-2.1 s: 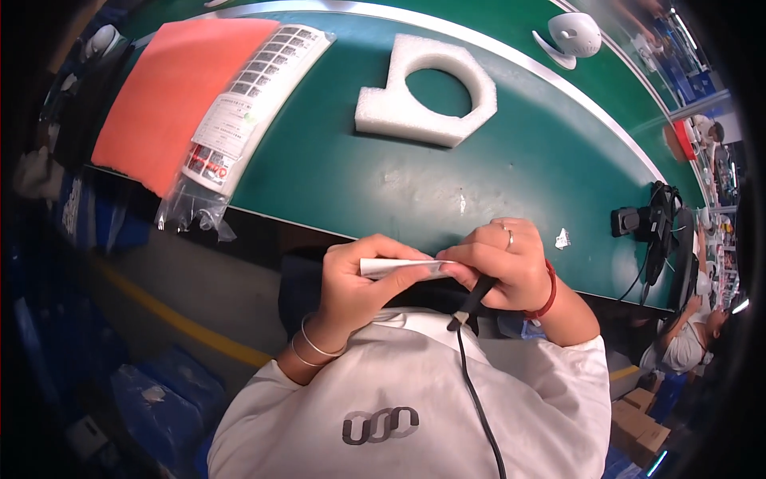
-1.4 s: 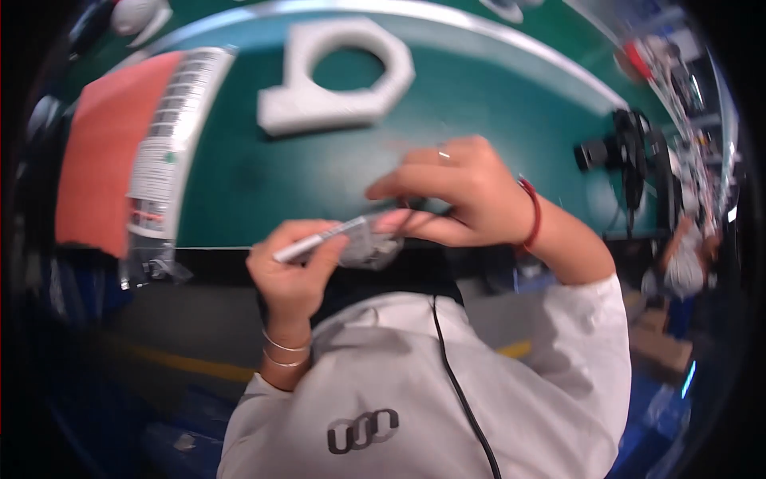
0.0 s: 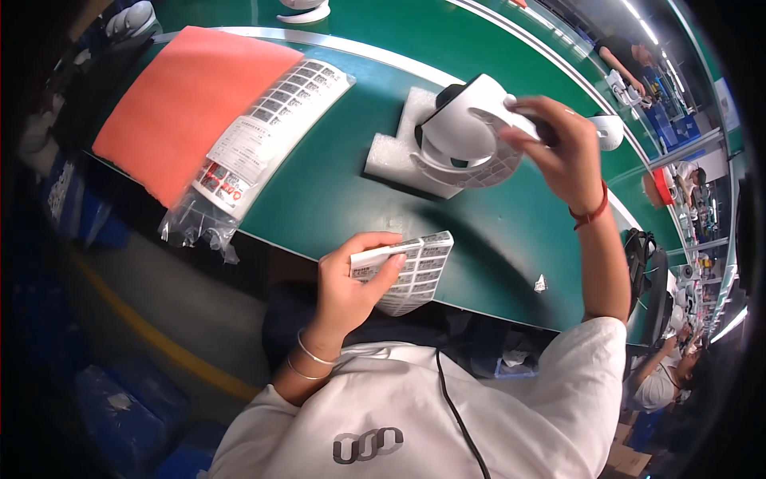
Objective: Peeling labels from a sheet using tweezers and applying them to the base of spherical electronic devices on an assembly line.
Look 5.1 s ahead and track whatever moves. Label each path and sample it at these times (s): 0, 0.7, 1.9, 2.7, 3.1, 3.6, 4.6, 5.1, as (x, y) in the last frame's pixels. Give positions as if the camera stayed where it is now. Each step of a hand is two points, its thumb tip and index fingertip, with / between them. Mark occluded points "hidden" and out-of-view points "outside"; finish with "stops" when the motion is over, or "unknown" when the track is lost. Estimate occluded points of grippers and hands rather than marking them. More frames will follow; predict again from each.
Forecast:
folded sheet of labels: (409, 269) (418, 273) (419, 271) (422, 274) (419, 273) (420, 275) stops
black tweezers: (542, 129) (536, 272) (531, 250) (491, 293) (501, 259) (468, 232) (453, 223) (541, 155)
left hand: (400, 257)/(393, 238) (401, 258)/(399, 255) (406, 259)/(401, 244) (416, 270)/(405, 227) (411, 273)/(396, 219) (412, 276)/(406, 229) (410, 279)/(406, 239) (412, 281)/(410, 247)
right hand: (522, 127)/(522, 116) (497, 281)/(504, 267) (521, 251)/(517, 240) (461, 296)/(471, 278) (478, 255)/(486, 243) (456, 228)/(460, 211) (444, 207)/(449, 195) (516, 155)/(520, 143)

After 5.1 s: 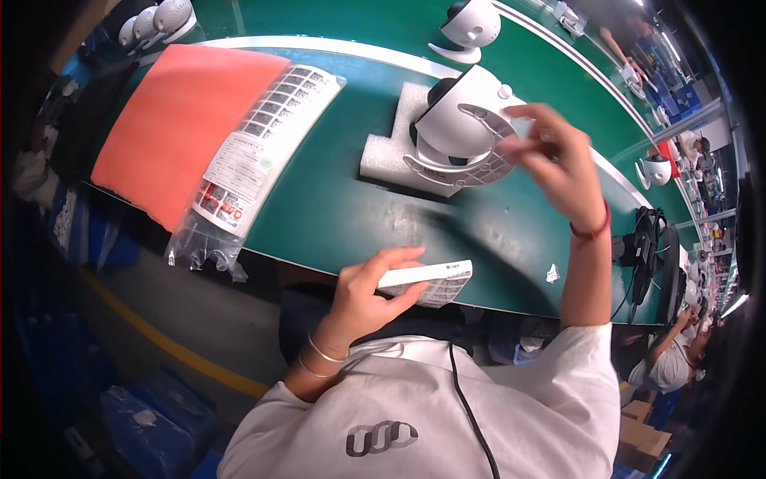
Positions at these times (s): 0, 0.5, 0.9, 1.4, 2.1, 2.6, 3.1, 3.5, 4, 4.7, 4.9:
folded sheet of labels: (431, 281) (438, 292) (455, 295) (475, 310) (439, 287) (432, 290) (415, 289) (411, 290) (413, 278) stops
black tweezers: (545, 146) (597, 131) (583, 201) (593, 204) hidden hidden (546, 167) (487, 281) (523, 233) (545, 226) (547, 228)
white spherical device with base: (464, 123) (543, 123) (553, 177) (586, 196) (598, 90) (637, 149) stops
white spherical device with base: (469, 28) (469, 28) (469, 28) (469, 28) (469, 28) (537, 74) (468, 116) stops
left hand: (421, 283)/(416, 250) (432, 285)/(436, 241) (463, 268)/(479, 226) (458, 306)/(482, 284) (429, 273)/(421, 259) (428, 273)/(423, 257) (395, 261)/(381, 264) (415, 280)/(396, 260) (409, 263)/(405, 249) stops
right hand: (519, 148)/(522, 134) (548, 134)/(562, 142) (541, 207)/(563, 201) (555, 202)/(573, 196) (559, 109)/(562, 103) (544, 91)/(552, 89) (497, 161)/(503, 130) (436, 276)/(441, 265) (512, 215)/(488, 226) (537, 222)/(531, 216) (534, 225)/(537, 224)

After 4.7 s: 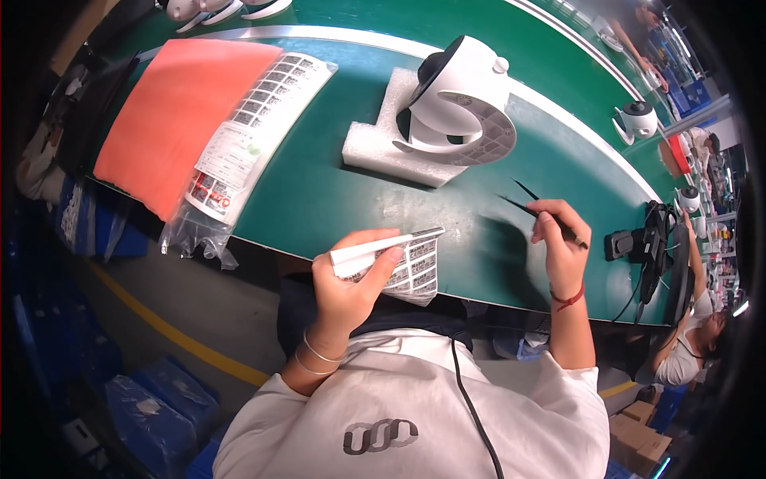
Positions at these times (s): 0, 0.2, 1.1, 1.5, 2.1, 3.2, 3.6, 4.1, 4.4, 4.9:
folded sheet of labels: (400, 262) (403, 263) (404, 261) (397, 269) hidden (382, 269) (380, 272) (384, 272) (393, 273) (400, 267)
black tweezers: (546, 216) (549, 218) (513, 260) (491, 240) (457, 212) (430, 211) (487, 223) (530, 108) (529, 96) (528, 76)
white spherical device with base: (460, 98) (460, 98) (460, 98) (460, 98) (460, 98) (460, 98) (460, 98) (470, 81) (558, 47) (539, 20)
white spherical device with base: (266, 6) (266, 6) (266, 6) (266, 6) (266, 6) (266, 6) (266, 6) (266, 6) (266, 6) outside
left hand: (398, 250)/(393, 233) (398, 251)/(394, 235) (404, 264)/(400, 235) (400, 272)/(397, 241) unknown
right hand: (538, 211)/(531, 205) (535, 214)/(538, 214) (486, 267)/(483, 239) (490, 241)/(480, 225) (456, 216)/(444, 189) (432, 199)/(425, 183) (481, 202)/(468, 189) (496, 109)/(519, 104) (534, 67)/(537, 68) (452, 49)/(440, 32)

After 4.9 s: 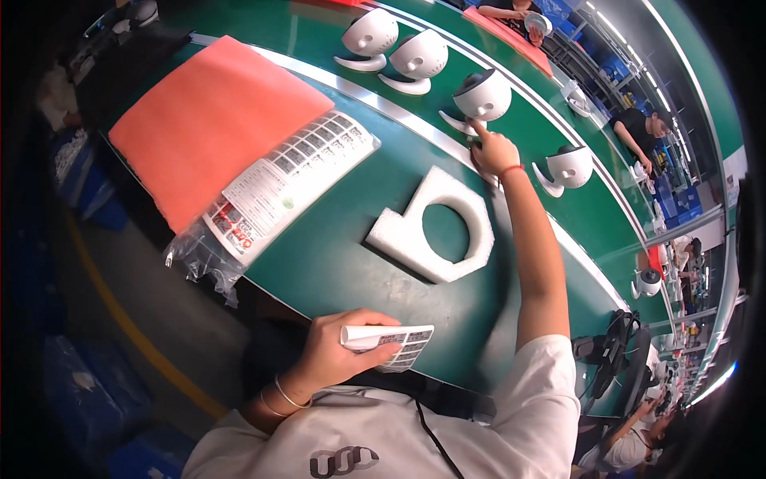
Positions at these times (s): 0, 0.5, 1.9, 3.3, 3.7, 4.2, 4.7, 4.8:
black tweezers: (544, 207) (547, 190) (513, 340) (471, 331) (469, 309) (464, 323) (509, 240) (529, 252)
white spherical device with base: (481, 97) (494, 205) (477, 228) (477, 228) (477, 228) (477, 228) (494, 241) (520, 240)
left hand: (396, 346)/(391, 324) (386, 331)/(381, 317) (387, 337)/(389, 325) (397, 344)/(391, 304) stops
right hand: (478, 148)/(472, 128) (526, 188)/(536, 186) (498, 332)/(502, 327) (466, 321)/(463, 300) (466, 307)/(470, 294) (456, 307)/(459, 298) (491, 249)/(504, 229) (509, 255)/(525, 240)

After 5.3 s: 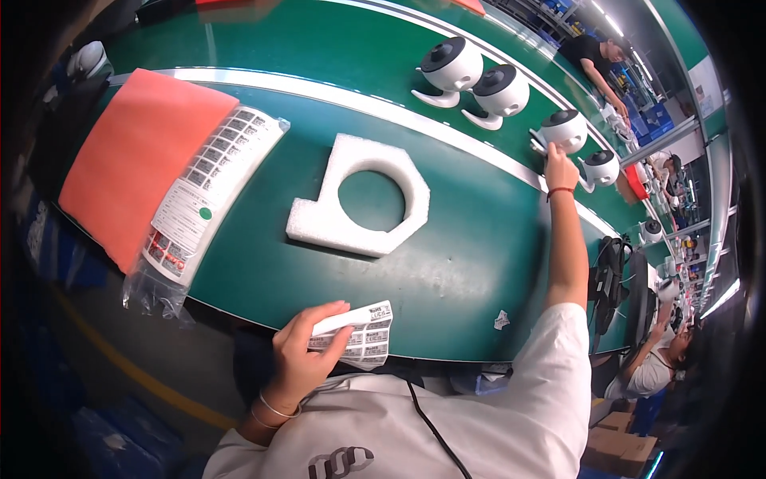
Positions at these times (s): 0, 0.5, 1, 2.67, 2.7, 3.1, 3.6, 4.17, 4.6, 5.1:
folded sheet of labels: (359, 333) (358, 334) (360, 335) (358, 335) (358, 335) (356, 335) (341, 340) (337, 346) (333, 327) (328, 326)
black tweezers: (484, 198) (498, 197) (512, 196) (383, 260) (384, 258) (340, 247) (408, 333) (407, 326) (446, 290) (475, 311)
white spherical device with base: (563, 132) (587, 230) stops
white spherical device with base: (499, 92) (518, 96) (457, 163) (408, 170) (410, 169) (363, 166) stops
left hand: (348, 328)/(337, 304) (346, 326)/(336, 304) (352, 329)/(340, 301) (350, 327)/(334, 297) (350, 327)/(334, 297) (347, 327)/(330, 298) (335, 334)/(309, 300) (329, 330)/(311, 329) (323, 320)/(300, 301) (318, 315)/(286, 280)
right hand: (545, 155)/(550, 146) (516, 133)/(517, 124) (480, 197)/(487, 179) (389, 235)/(395, 225) (389, 235)/(398, 228) (358, 233)/(366, 225) (365, 335)/(369, 325) (369, 330)/(372, 325) (406, 290)/(402, 298) (450, 318)/(450, 290)

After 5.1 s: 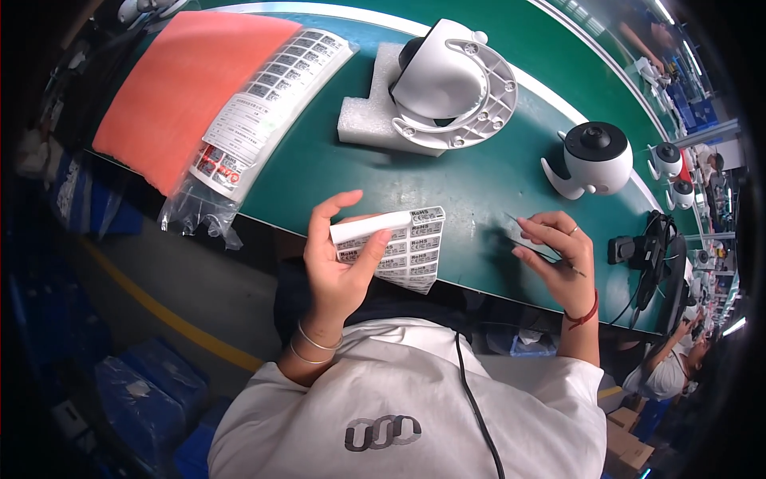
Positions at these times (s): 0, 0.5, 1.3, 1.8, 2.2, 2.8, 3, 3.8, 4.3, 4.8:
folded sheet of labels: (397, 245) (406, 255) (407, 254) (410, 254) (413, 255) (412, 263) (415, 261) (418, 256) (419, 257) (417, 263)
black tweezers: (545, 245) (528, 254) (490, 194) (473, 201) (533, 88) (468, 12) (473, 51) (569, 182) (544, 189) (524, 144)
white spherical device with base: (451, 83) (451, 83) (451, 83) (451, 83) (436, 67) outside (582, 6) stops
white spherical device with base: (595, 158) (595, 158) (595, 158) (595, 158) (595, 158) (595, 158) (595, 158) (615, 164) (566, 128) (540, 76)
left hand: (387, 233)/(355, 193) (398, 243)/(372, 195) (400, 246)/(379, 198) (399, 246)/(379, 200) (406, 246)/(390, 203) (413, 240)/(397, 199) (410, 243)/(397, 205) (410, 247)/(395, 210) (409, 246)/(397, 212) (416, 252)/(402, 212)
right hand: (518, 251)/(523, 220) (502, 242)/(502, 233) (468, 179)/(466, 166) (457, 181)/(456, 171) (507, 93)/(513, 70) (480, 21)/(480, 14) (476, 58)/(480, 49) (568, 197)/(575, 167) (558, 196)/(553, 166) (531, 138)/(530, 108)

